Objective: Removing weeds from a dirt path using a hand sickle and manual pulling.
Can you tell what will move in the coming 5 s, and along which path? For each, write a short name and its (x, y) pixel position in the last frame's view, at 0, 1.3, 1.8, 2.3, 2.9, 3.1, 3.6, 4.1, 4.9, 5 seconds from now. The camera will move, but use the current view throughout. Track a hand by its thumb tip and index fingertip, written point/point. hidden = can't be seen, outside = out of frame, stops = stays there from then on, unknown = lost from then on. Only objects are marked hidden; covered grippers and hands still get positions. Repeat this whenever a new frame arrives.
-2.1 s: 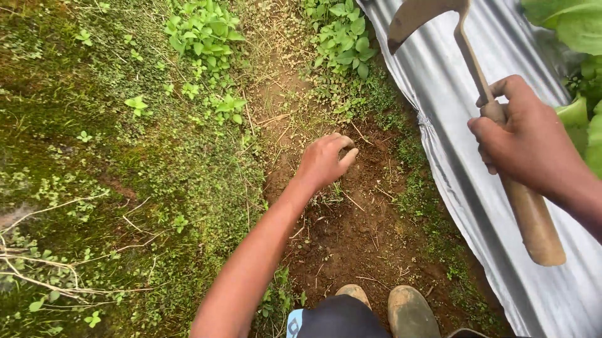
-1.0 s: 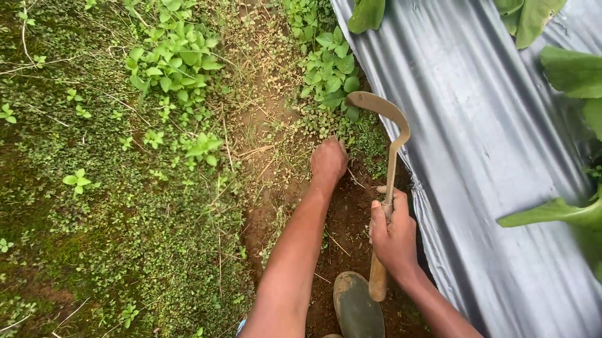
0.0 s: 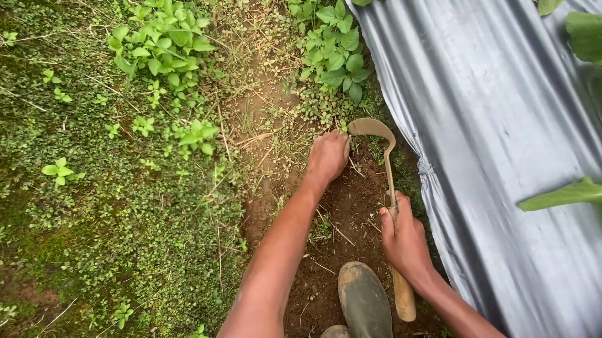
hand sickle with wooden handle: (392, 197) (402, 192) (386, 179) (380, 179) (380, 194) (389, 197) (397, 218) (412, 213) (417, 208) (419, 207)
left hand: (347, 141)/(345, 144) (343, 137)/(340, 144) (328, 147)/(320, 142) (324, 141)/(325, 147) (348, 155)/(325, 145) (333, 153)/(330, 152) (338, 164)/(335, 175) (357, 184)/(346, 136) (357, 160)/(350, 141) (356, 158)/(351, 142)
right hand: (383, 214)/(389, 196) (392, 209)/(396, 188) (377, 197)/(379, 178) (370, 194)/(370, 175) (374, 210)/(374, 196) (381, 216)/(384, 196) (390, 236)/(390, 216) (402, 235)/(406, 212) (406, 228)/(411, 205) (408, 228)/(412, 204)

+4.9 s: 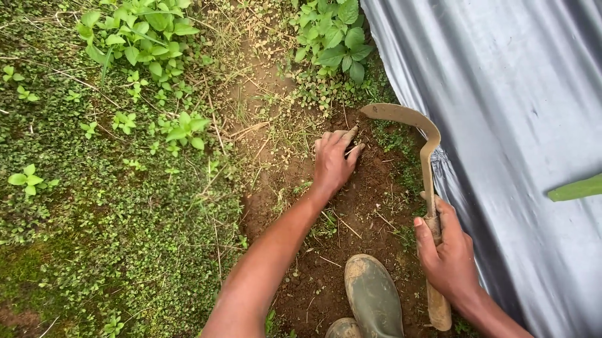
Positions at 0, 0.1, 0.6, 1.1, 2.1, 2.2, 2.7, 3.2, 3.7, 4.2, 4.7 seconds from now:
hand sickle with wooden handle: (430, 199) (432, 197) (421, 200) (432, 201) (418, 200) (415, 198) (428, 197) (419, 193) (374, 183) (360, 202) (361, 211)
left hand: (362, 147)/(353, 126) (360, 144)/(354, 128) (340, 153)/(348, 148) (342, 152)/(346, 140) (335, 141)/(331, 152) (343, 160)/(332, 163) (330, 179)/(333, 159) (337, 223)/(346, 199) (310, 149)/(296, 137) (292, 149)/(292, 161) (283, 162)/(284, 163)
right hand: (418, 222)/(422, 195) (420, 222)/(424, 195) (409, 223)/(420, 198) (420, 227)/(425, 197) (408, 225)/(420, 200) (404, 223)/(416, 198) (417, 220)/(426, 194) (408, 216)/(409, 189) (370, 200)/(366, 179) (357, 216)/(351, 210) (354, 228)/(350, 228)

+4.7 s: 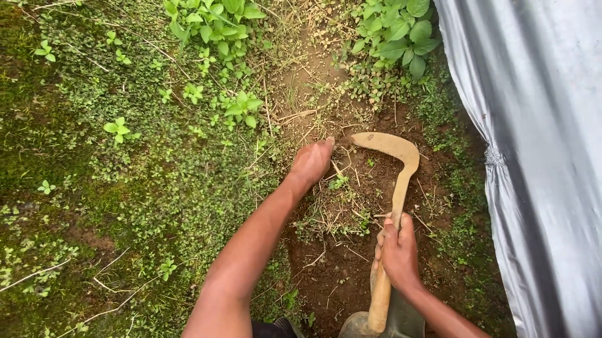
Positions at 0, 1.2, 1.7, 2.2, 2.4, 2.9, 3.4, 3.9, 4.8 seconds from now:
hand sickle with wooden handle: (398, 207) (390, 210) (389, 192) (377, 170) (377, 168) (361, 168) (366, 184) (379, 202) (386, 193)
left hand: (325, 150)/(326, 151) (325, 180)/(321, 184) (325, 177)/(319, 162) (298, 156)/(285, 161) (294, 153)/(287, 164) (290, 155)/(287, 162) (297, 169)/(299, 172) (312, 189)/(315, 188) (310, 184)/(304, 174)
right hand: (388, 223)/(384, 222) (392, 227)/(389, 225) (388, 204)/(386, 202) (374, 179)/(372, 178) (374, 177)/(373, 176) (359, 181)/(356, 181) (368, 195)/(368, 194) (382, 218)/(383, 219) (386, 203)/(387, 203)

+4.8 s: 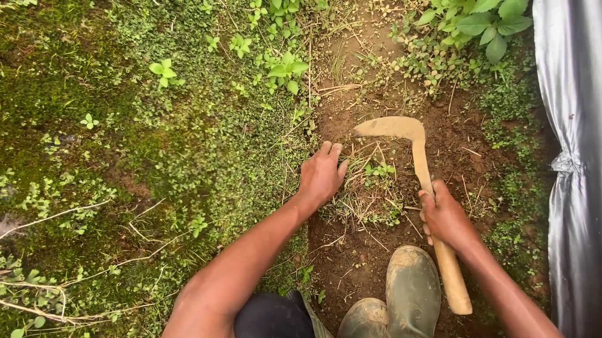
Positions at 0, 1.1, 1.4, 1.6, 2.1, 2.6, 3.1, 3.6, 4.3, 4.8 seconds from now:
hand sickle with wooden handle: (426, 184) (418, 173) (422, 207) (435, 198) (451, 190) (450, 189) (440, 168) (407, 146) (389, 140) (425, 157)
left hand: (346, 162)/(341, 151) (343, 172)/(345, 168) (351, 187)/(363, 168) (353, 193)/(356, 181) (314, 142)/(311, 137) (319, 141)/(314, 145) (338, 174)/(354, 175) (333, 147)/(332, 143) (339, 159)/(339, 159) (341, 165)/(338, 133)
right hand: (426, 195)/(424, 195) (419, 186)/(417, 186) (428, 223)/(425, 218) (439, 212)/(437, 207) (451, 204)/(449, 199) (449, 204)/(448, 198) (435, 181)/(432, 180) (406, 159)/(406, 153) (388, 151)/(386, 148) (422, 170)/(422, 165)

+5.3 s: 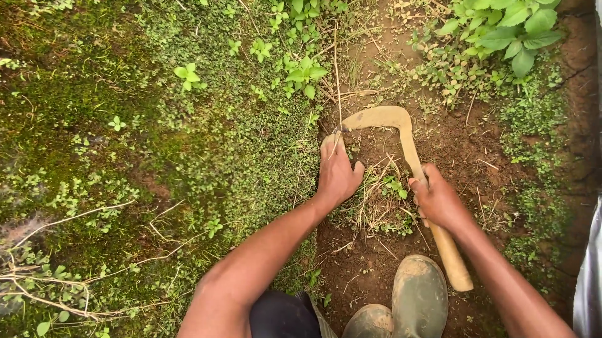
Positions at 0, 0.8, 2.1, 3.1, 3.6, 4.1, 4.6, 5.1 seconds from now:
hand sickle with wooden handle: (417, 171) (444, 183) (525, 198) (521, 200) (523, 199) (523, 201) (521, 202) (530, 200)
left hand: (356, 167)/(339, 137) (357, 159)/(352, 149) (395, 149)/(370, 152) (392, 131)/(378, 149) (408, 148)/(389, 147) (394, 143)/(387, 142) (407, 177)/(406, 160) (433, 187)/(449, 159)
right hand: (417, 185)/(418, 176) (441, 196)/(444, 191) (507, 214)/(512, 213) (501, 217)/(508, 213) (503, 218)/(511, 210) (504, 219)/(511, 209) (503, 222)/(509, 213) (511, 220)/(517, 207)

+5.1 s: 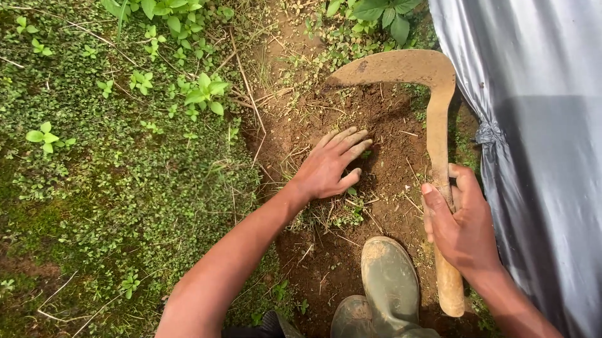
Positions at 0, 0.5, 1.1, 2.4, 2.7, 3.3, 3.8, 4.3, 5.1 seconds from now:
hand sickle with wooden handle: (439, 164) (438, 167) (440, 169) (450, 163) (448, 164) (448, 166) (454, 167) (467, 172) (465, 179)
bunch of pulled weeds and grass: (329, 199) (329, 199) (329, 199) (329, 199) (329, 199) (329, 199) (329, 199) (321, 200) (314, 176)
left hand: (361, 171)/(371, 139) (359, 169)/(360, 151) (344, 168)/(343, 162) (336, 129)/(357, 107) (325, 132)/(318, 144) (338, 119)/(331, 125) (341, 170)/(343, 154) (357, 208)/(352, 178) (371, 219)/(384, 181)
right hand: (426, 190)/(432, 173) (426, 188)/(426, 177) (431, 190)/(431, 179) (431, 187)/(442, 174) (429, 190)/(440, 179) (430, 188)/(438, 183) (437, 190)/(444, 179) (446, 201)/(458, 190) (444, 207)/(456, 199)

